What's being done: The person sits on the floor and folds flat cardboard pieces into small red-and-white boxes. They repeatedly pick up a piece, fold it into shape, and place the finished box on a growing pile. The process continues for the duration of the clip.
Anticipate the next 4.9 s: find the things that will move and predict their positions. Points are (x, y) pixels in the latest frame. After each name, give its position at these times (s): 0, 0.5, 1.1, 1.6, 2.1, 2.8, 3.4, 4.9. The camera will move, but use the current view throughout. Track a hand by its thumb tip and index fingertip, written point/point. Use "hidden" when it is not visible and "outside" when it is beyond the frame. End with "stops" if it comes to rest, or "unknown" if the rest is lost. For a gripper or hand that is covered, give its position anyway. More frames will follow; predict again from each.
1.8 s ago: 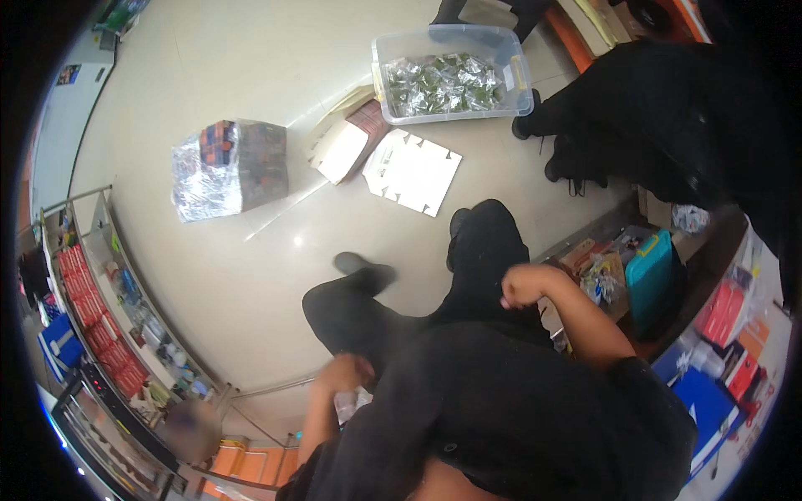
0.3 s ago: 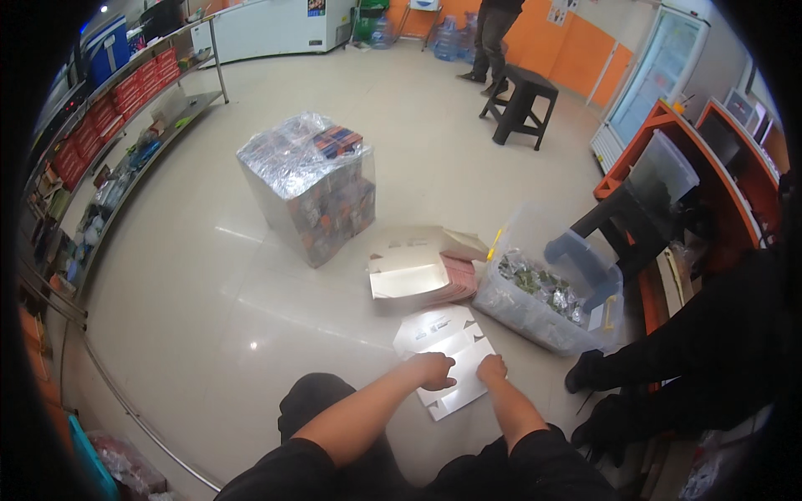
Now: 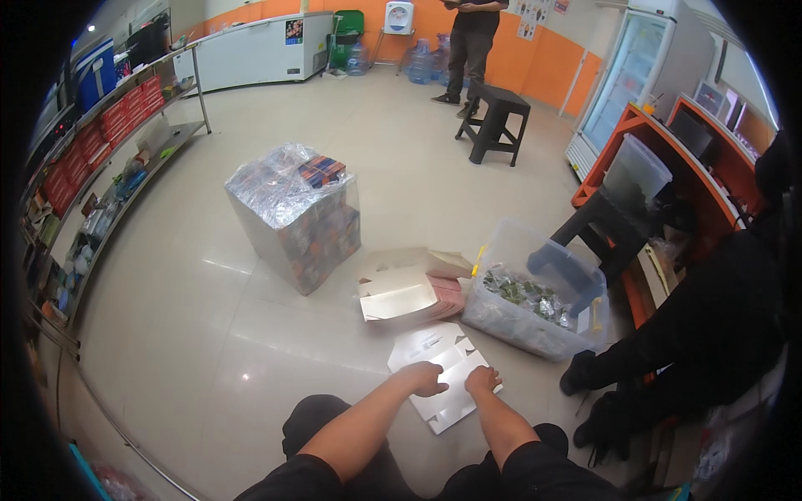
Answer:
red-and-white cardboard box: (445, 373) (445, 373) (445, 373) (442, 374) (425, 353) (435, 327) (430, 341) (425, 342)
left hand: (445, 388)/(437, 373) (440, 396)/(433, 378) (444, 399)/(437, 382) (446, 387)/(437, 372) (454, 360)/(453, 373) (445, 355)/(450, 351) (425, 336)/(436, 330) (424, 341)/(431, 331)
right hand: (474, 377)/(481, 373) (469, 389)/(478, 380) (462, 387)/(488, 360) (475, 373)/(478, 372) (449, 378)/(449, 374) (465, 363)/(455, 347) (454, 392)/(456, 373) (465, 382)/(465, 364)

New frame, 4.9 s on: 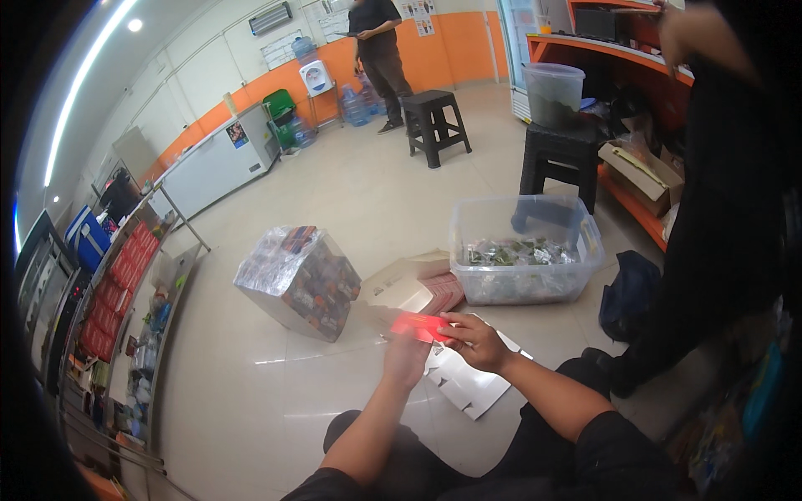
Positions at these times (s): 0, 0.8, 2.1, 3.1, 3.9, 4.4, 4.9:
red-and-white cardboard box: (411, 328) (421, 326) (419, 326) (430, 380) (457, 363) (457, 352) (458, 343)
left hand: (409, 327)/(414, 318) (429, 333)/(439, 327) (433, 332)/(448, 329) (435, 352)/(438, 361) (452, 367)/(434, 340) (453, 369)/(447, 345) (454, 366)/(454, 343)
right hand: (446, 345)/(440, 330) (448, 354)/(446, 338) (446, 344)/(447, 330) (457, 327)/(456, 320) (467, 318)/(479, 313) (466, 332)/(473, 319) (469, 334)/(472, 320)

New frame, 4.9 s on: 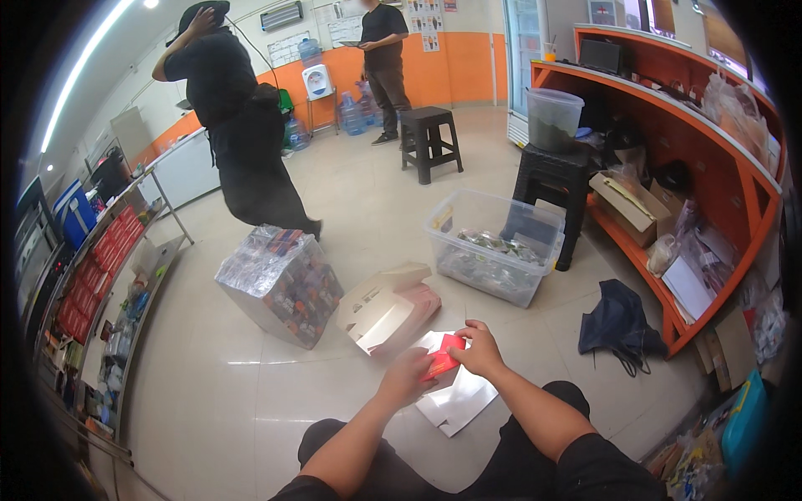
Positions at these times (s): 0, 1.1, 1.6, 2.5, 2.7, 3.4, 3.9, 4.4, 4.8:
red-and-white cardboard box: (440, 359) (400, 352) (369, 333) (356, 317) (376, 315) (351, 337) stops
red-and-white cardboard box: (454, 391) (454, 391) (454, 391) (454, 391) (454, 391) (412, 375) (369, 421) (345, 418) (295, 429)
left hand: (434, 382)/(435, 359) (408, 374)/(403, 347) (316, 343)/(339, 342) (355, 346)/(353, 344) (379, 339)/(362, 343) (424, 351)/(411, 349) (417, 359)/(407, 355) (421, 358)/(419, 359) (422, 356)/(428, 352)
right hand: (450, 352)/(454, 338) (420, 376)/(419, 338) (416, 348)/(415, 315) (421, 364)/(425, 355) (444, 369)/(448, 359) (496, 368)/(499, 363) (487, 341)/(489, 337) (464, 337)/(468, 338) (434, 346)/(433, 348)

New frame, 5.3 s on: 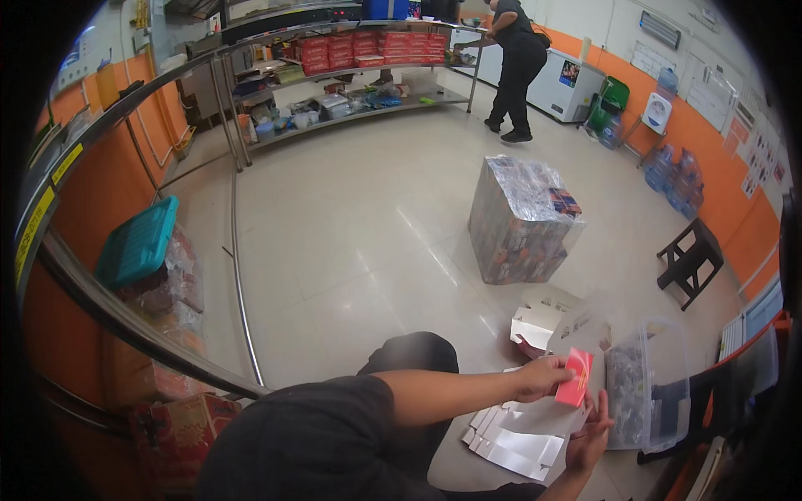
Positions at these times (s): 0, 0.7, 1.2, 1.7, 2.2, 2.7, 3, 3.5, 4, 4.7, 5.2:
red-and-white cardboard box: (574, 373) (570, 355) (572, 358) (541, 403) (541, 406) (551, 413) (566, 408) (568, 409) (483, 333) (458, 300) (458, 300)
left hand: (573, 376)/(583, 373) (576, 377)/(586, 383) (575, 382)/(584, 388) (564, 385)/(567, 383) (560, 393)/(564, 383) (550, 417)/(563, 398) (545, 419)/(563, 406) (544, 421)/(566, 410) (508, 385)/(511, 368) (526, 405)/(522, 388) (524, 407)/(520, 391)
right hand: (598, 414)/(589, 397) (567, 410)/(580, 396) (565, 405)/(582, 391) (600, 402)/(603, 391) (588, 404)/(592, 404) (601, 406)/(605, 407) (577, 412)/(588, 406) (569, 416)/(575, 410) (527, 430)/(542, 434) (510, 438)/(540, 457) (510, 446)/(537, 472)

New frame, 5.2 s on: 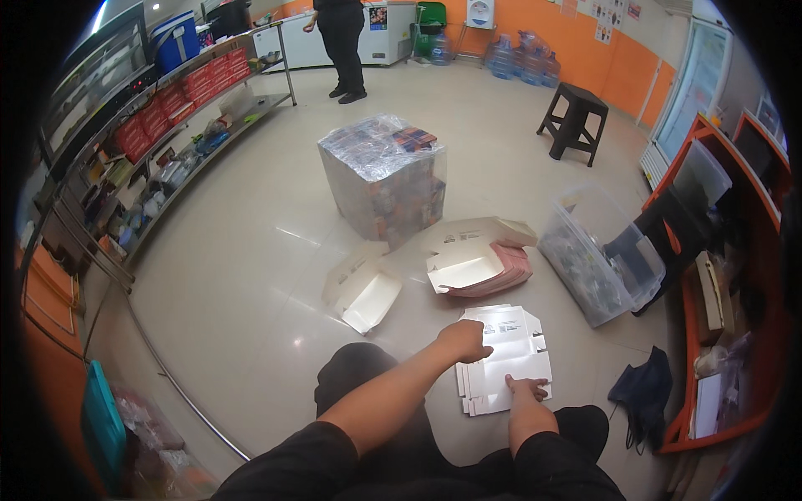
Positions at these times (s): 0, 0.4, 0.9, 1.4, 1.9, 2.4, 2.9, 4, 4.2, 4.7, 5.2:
red-and-white cardboard box: (504, 358) (510, 348) (521, 326) (511, 333) (485, 304) (484, 331) (473, 306) (503, 291) (501, 296) (502, 355) (536, 346)
left hand: (488, 350)/(475, 337) (481, 344)/(469, 320) (486, 342)/(474, 318) (504, 321)/(495, 327) (502, 306)/(506, 306) (510, 333)/(514, 329) (487, 293)/(493, 293) (525, 312)/(541, 317) (522, 322)/(523, 321) (527, 346)/(529, 322) (520, 371)/(528, 347)
right hand: (508, 379)/(549, 383) (537, 379)/(551, 373) (557, 334)/(573, 333) (561, 343)/(565, 337) (513, 352)/(518, 341) (519, 340)/(528, 321) (514, 368)/(524, 333) (543, 343)/(550, 322) (549, 339)/(546, 316) (551, 330)/(551, 322) (547, 339)/(559, 325)

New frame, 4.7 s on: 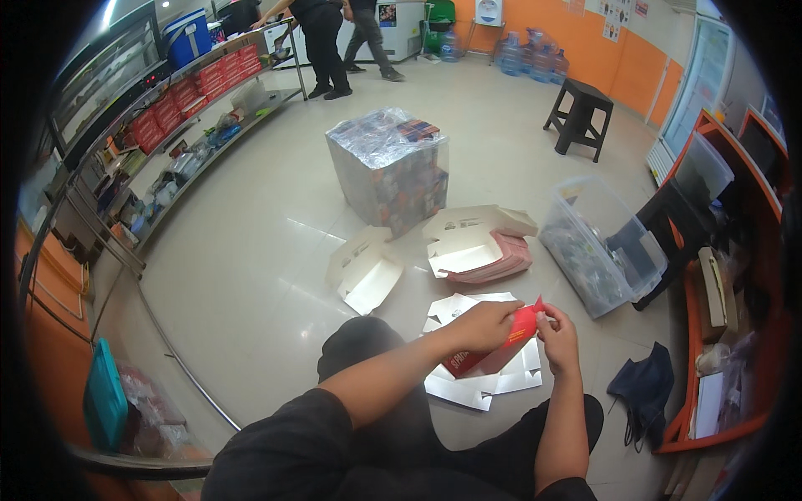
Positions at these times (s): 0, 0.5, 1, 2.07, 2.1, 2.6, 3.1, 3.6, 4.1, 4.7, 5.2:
red-and-white cardboard box: (495, 336) (528, 327) (525, 324) (373, 269) stops
red-and-white cardboard box: (466, 369) (466, 369) (466, 369) (472, 362) (471, 362) (499, 309) (486, 276) (492, 287) (492, 280) (495, 323) (478, 340)
left hand: (517, 324)/(521, 301) (510, 350)/(519, 326) (506, 349)/(523, 329) (478, 334)/(467, 309) (476, 328)/(463, 308) (507, 304)/(507, 312) (497, 274)/(503, 272) (516, 292)/(524, 296) (505, 288)/(518, 295) (502, 324)/(509, 318) (502, 320)/(506, 302)
right hand: (544, 312)/(545, 305) (540, 320)/(552, 307) (530, 333)/(535, 316) (487, 382)/(510, 376) (493, 378)/(509, 375) (514, 320)/(509, 316) (532, 336)/(534, 314) (521, 336)/(528, 319) (509, 334)/(521, 314) (529, 315)/(532, 299) (535, 312)/(533, 307)

